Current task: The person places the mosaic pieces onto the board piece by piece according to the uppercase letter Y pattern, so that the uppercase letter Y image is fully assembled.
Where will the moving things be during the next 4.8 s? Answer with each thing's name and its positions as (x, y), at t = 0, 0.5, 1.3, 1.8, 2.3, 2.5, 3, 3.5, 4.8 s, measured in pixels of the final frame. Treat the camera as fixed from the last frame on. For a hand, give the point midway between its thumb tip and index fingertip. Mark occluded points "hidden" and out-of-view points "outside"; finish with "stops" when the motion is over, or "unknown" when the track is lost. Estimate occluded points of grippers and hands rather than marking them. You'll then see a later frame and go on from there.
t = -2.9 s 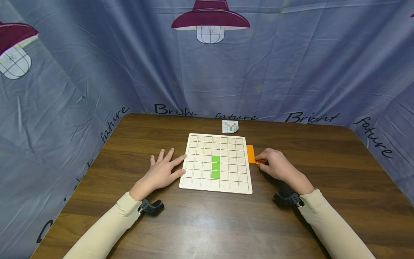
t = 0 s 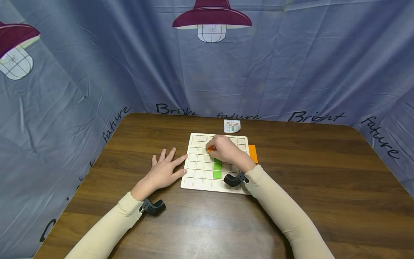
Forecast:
right hand: (212, 151) (211, 151) (211, 152) (210, 152) (210, 152) (210, 152) (211, 152) (217, 148) (254, 155)

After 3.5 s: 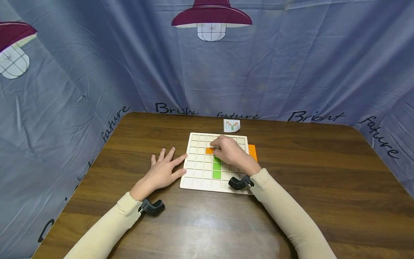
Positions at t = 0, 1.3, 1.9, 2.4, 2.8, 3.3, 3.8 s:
right hand: (217, 148) (253, 155) (256, 157) (255, 158) (254, 160) stops

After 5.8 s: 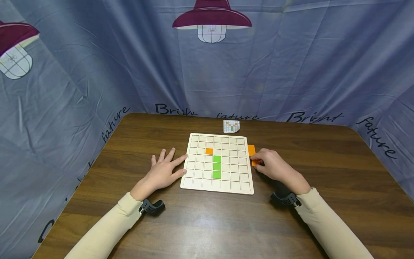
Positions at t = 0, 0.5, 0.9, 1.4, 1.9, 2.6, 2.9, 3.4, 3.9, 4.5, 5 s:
orange square mosaic tile: (256, 163) (256, 162) (255, 162) (255, 162) (255, 157) (233, 146) (221, 144) (208, 142) (202, 143) stops
right hand: (257, 163) (258, 163) (257, 163) (256, 163) (257, 159) (234, 149) (223, 146) (212, 145) (206, 146) stops

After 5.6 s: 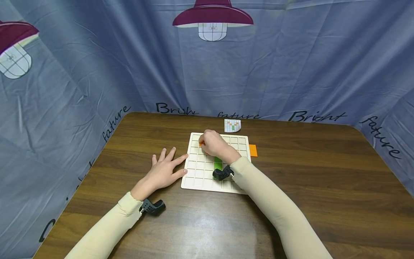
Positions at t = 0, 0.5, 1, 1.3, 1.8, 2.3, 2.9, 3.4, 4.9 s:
right hand: (207, 147) (207, 146) (208, 147) (208, 146) (220, 139) (246, 143) (258, 148) (259, 149) (256, 155)

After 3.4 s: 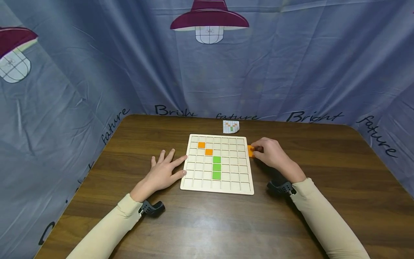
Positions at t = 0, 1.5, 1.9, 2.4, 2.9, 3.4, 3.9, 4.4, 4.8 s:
orange square mosaic tile: (251, 154) (252, 155) (252, 156) (252, 157) (252, 157) (252, 157) (252, 154) (243, 152) (232, 150)
right hand: (257, 150) (254, 156) (254, 157) (255, 158) (255, 158) (255, 158) (253, 155) (244, 153) (234, 152)

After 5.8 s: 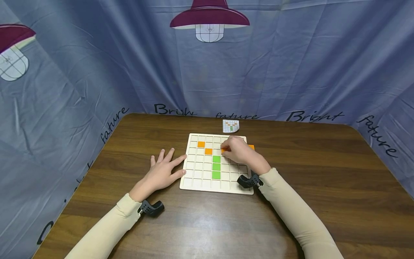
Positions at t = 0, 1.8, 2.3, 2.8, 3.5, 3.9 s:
right hand: (226, 152) (228, 155) (227, 154) (227, 153) (238, 148) (247, 149)

